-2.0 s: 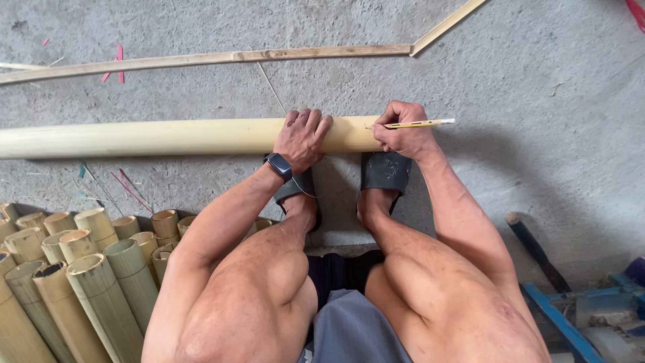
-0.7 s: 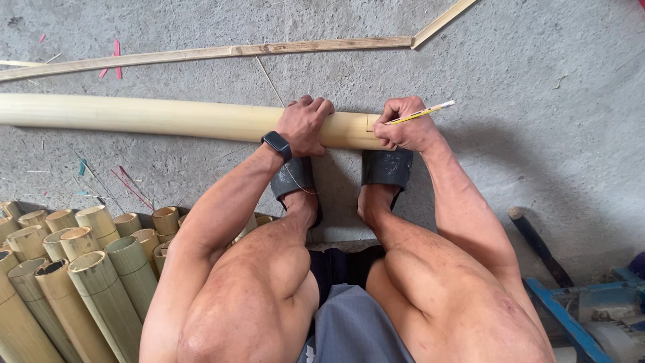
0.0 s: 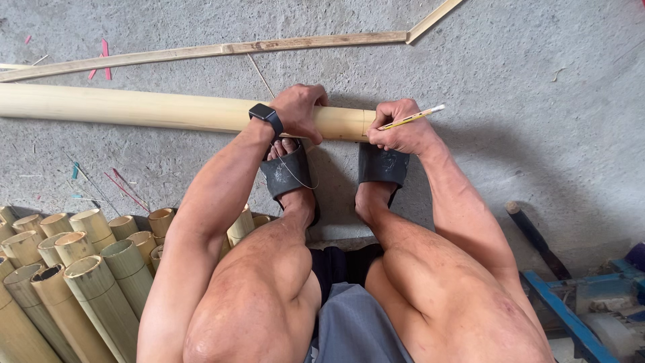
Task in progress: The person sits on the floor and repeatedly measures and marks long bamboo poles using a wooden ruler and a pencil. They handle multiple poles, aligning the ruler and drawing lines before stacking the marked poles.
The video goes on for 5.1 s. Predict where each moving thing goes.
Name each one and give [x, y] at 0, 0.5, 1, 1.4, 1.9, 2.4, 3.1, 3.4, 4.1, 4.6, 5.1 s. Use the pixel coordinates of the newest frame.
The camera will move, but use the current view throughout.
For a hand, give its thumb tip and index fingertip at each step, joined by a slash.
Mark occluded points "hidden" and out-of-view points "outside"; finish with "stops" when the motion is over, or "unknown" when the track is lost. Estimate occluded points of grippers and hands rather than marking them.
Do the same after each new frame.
yellow pencil: [409, 119] [441, 131] [442, 129] [449, 127] [414, 132] [410, 125] [409, 127] [410, 126] [411, 124] [412, 124] [403, 130]
left hand: [316, 138]/[320, 108] [318, 129]/[329, 96] [329, 148]/[340, 105] [326, 129]/[339, 96] [324, 134]/[341, 98] [323, 138]/[340, 99] [324, 140]/[339, 103] [324, 141]/[339, 101] [325, 142]/[330, 105] stops
right hand: [370, 133]/[379, 134] [409, 104]/[409, 108] [391, 115]/[403, 117] [409, 104]/[411, 110] [370, 122]/[377, 122] [370, 119]/[379, 122] [371, 130]/[380, 131] [370, 125]/[379, 125] [371, 129]/[380, 130] [371, 126]/[380, 127] [368, 131]/[377, 131]

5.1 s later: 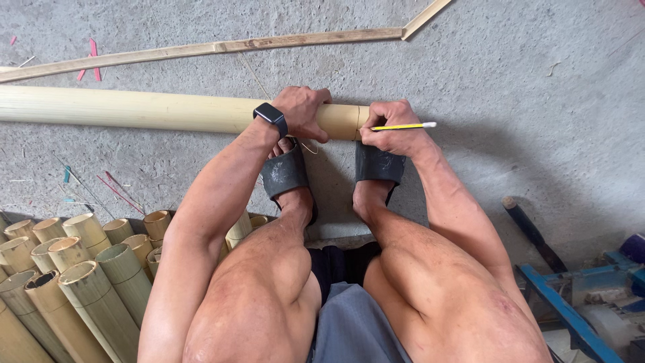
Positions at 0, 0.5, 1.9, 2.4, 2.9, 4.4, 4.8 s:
yellow pencil: [400, 127] [403, 143] [424, 108] outside hidden [401, 88] [463, 105]
long wooden ruler strip: [202, 48] [202, 48] [202, 48] [202, 48] [202, 48] [320, 79] [354, 98]
thick pale cracked bamboo pole: [197, 113] [143, 124] hidden hidden hidden hidden hidden
thick greenish streaked bamboo pole: hidden hidden hidden outside outside [357, 116] [353, 116]
left hand: [322, 137]/[324, 106] [303, 138]/[308, 112] [96, 225]/[25, 183] [354, 72]/[361, 9] [416, 49]/[393, 25] [130, 116]/[98, 107] [118, 115]/[85, 109]
right hand: [365, 128]/[374, 128] [369, 104]/[378, 108] [413, 81]/[397, 83] outside [325, 164]/[322, 140] [418, 101]/[414, 83] [454, 118]/[453, 97]

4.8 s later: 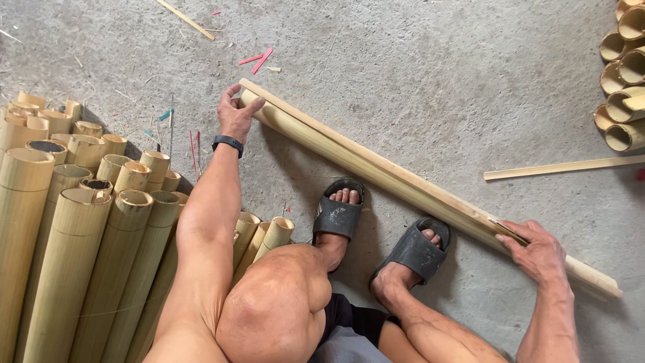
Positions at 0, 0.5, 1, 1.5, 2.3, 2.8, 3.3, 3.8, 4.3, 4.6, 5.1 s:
yellow pencil: [509, 232] [508, 228] [492, 219] [490, 216] [491, 223] [484, 223] [490, 232] [485, 232] [481, 225] stops
long wooden ruler strip: [423, 185] [427, 189] [436, 191] [427, 184] [306, 139] [305, 139] [309, 138] [351, 114] stops
thick greenish streaked bamboo pole: [418, 196] [422, 201] [432, 202] [417, 194] [308, 132] [305, 132] [304, 132] [320, 135] stops
left hand: [262, 101]/[241, 85] [261, 105]/[245, 93] [280, 108]/[260, 92] [416, 204]/[430, 180] [278, 139]/[297, 113] [277, 139]/[296, 113] [285, 141]/[294, 113] [388, 214]/[404, 180] [392, 209]/[409, 183] [393, 209]/[410, 182] [397, 212]/[407, 180]
right hand: [498, 238]/[502, 222] [503, 235]/[507, 222] [483, 219]/[488, 212] [481, 219]/[488, 213] [459, 212]/[458, 215] [450, 212]/[459, 218] [456, 214]/[461, 219] [452, 214]/[457, 219] stops

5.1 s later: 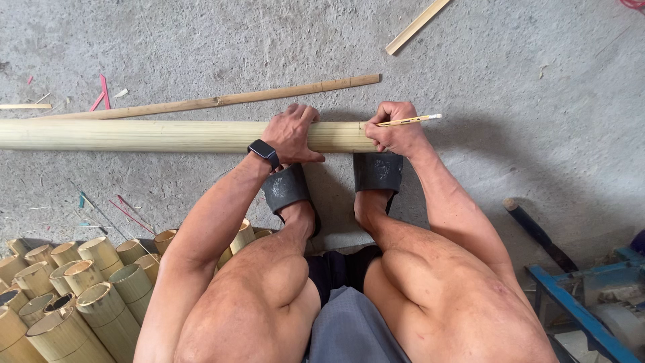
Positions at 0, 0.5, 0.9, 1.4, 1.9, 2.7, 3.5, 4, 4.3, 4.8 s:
yellow pencil: [405, 121] [408, 118] [406, 115] [406, 115] [407, 115] [407, 116] [413, 118] [393, 128] [370, 129] [387, 131]
thick greenish streaked bamboo pole: [192, 136] [189, 145] [189, 144] [187, 142] [187, 146] [190, 143] [181, 135] [119, 166] outside outside
left hand: [321, 158]/[312, 120] [327, 157]/[314, 125] [327, 154]/[313, 125] [326, 154]/[317, 123] [328, 154]/[314, 124] [329, 157]/[318, 119] [321, 152]/[314, 117] [224, 150]/[218, 114] [36, 252]/[19, 250] [68, 334]/[29, 329]
right hand: [366, 128]/[376, 130] [369, 128]/[379, 131] [370, 132]/[379, 134] [371, 132]/[381, 134] [371, 131]/[380, 133] [371, 128]/[380, 129] [370, 120]/[377, 124] [341, 100]/[349, 103] [326, 113]/[336, 117] [340, 121]/[350, 123]

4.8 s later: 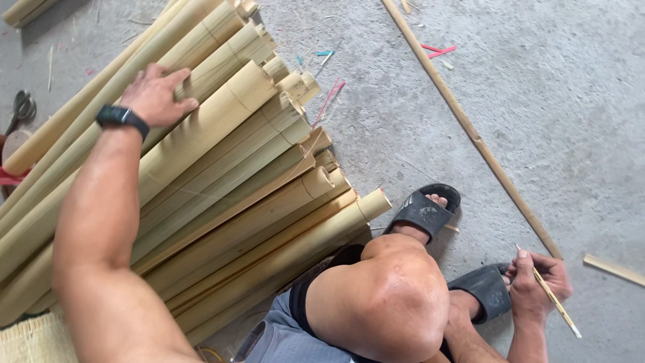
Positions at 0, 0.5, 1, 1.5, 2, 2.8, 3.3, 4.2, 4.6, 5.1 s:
yellow pencil: [549, 292] [623, 289] outside [602, 305] [545, 285] [477, 231] [479, 230] [561, 302] [584, 320] [580, 319]
long wooden ruler strip: [470, 131] [470, 131] [470, 131] [470, 131] [470, 131] [423, 127] [405, 93] [536, 267] [539, 246] [534, 251]
thin tan bamboo pole: hidden hidden outside outside outside [595, 284] [582, 265] [633, 264] [633, 264] [589, 255]
thick olive-green bamboo pole: hidden hidden hidden outside [633, 223] [578, 267] [554, 239] stops
left hand: [196, 102]/[186, 67] [367, 119]/[387, 87] [546, 224]/[572, 210] outside [557, 231]/[586, 195] [482, 155]/[508, 146] [472, 156]/[498, 149] [538, 270]/[562, 266] [474, 87]/[470, 71] [422, 106]/[410, 91]
right hand: [524, 248]/[526, 257] [620, 268]/[615, 257] outside [619, 288]/[577, 270] [540, 274]/[525, 276] [486, 247]/[506, 231] [495, 253]/[496, 249] [562, 316]/[574, 307] [569, 319]/[585, 314] [569, 323]/[581, 317]

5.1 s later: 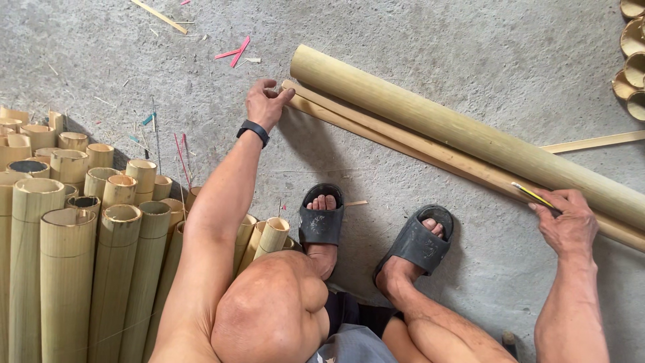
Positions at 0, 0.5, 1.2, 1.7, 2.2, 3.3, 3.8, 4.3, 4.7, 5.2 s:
yellow pencil: [536, 198] [520, 195] [524, 186] [449, 166] [490, 203] [467, 212] [445, 226] [453, 227] [455, 221] [457, 222]
long wooden ruler strip: [464, 161] [467, 165] [470, 178] [415, 161] [314, 143] [275, 140] [277, 139] [280, 134] [287, 131] [287, 131]
thin tan bamboo pole: [459, 169] [466, 176] [484, 190] [446, 176] [344, 155] [300, 151] [304, 150] [309, 147] [314, 146] [315, 146]
left hand: [291, 93]/[274, 85] [291, 97]/[279, 96] [274, 124]/[265, 120] [386, 165]/[386, 139] [324, 152]/[313, 145] [369, 190]/[358, 183] [369, 189]/[359, 181] [372, 180]/[369, 167] [373, 202]/[381, 185] [376, 203]/[388, 184]
right hand: [530, 206]/[536, 195] [534, 204]/[531, 190] [517, 196]/[534, 188] [440, 180]/[458, 182] [474, 225]/[488, 218] [445, 203]/[428, 208] [415, 210]/[422, 212] [421, 209]/[425, 213] [422, 204]/[427, 209] [424, 205]/[428, 206]

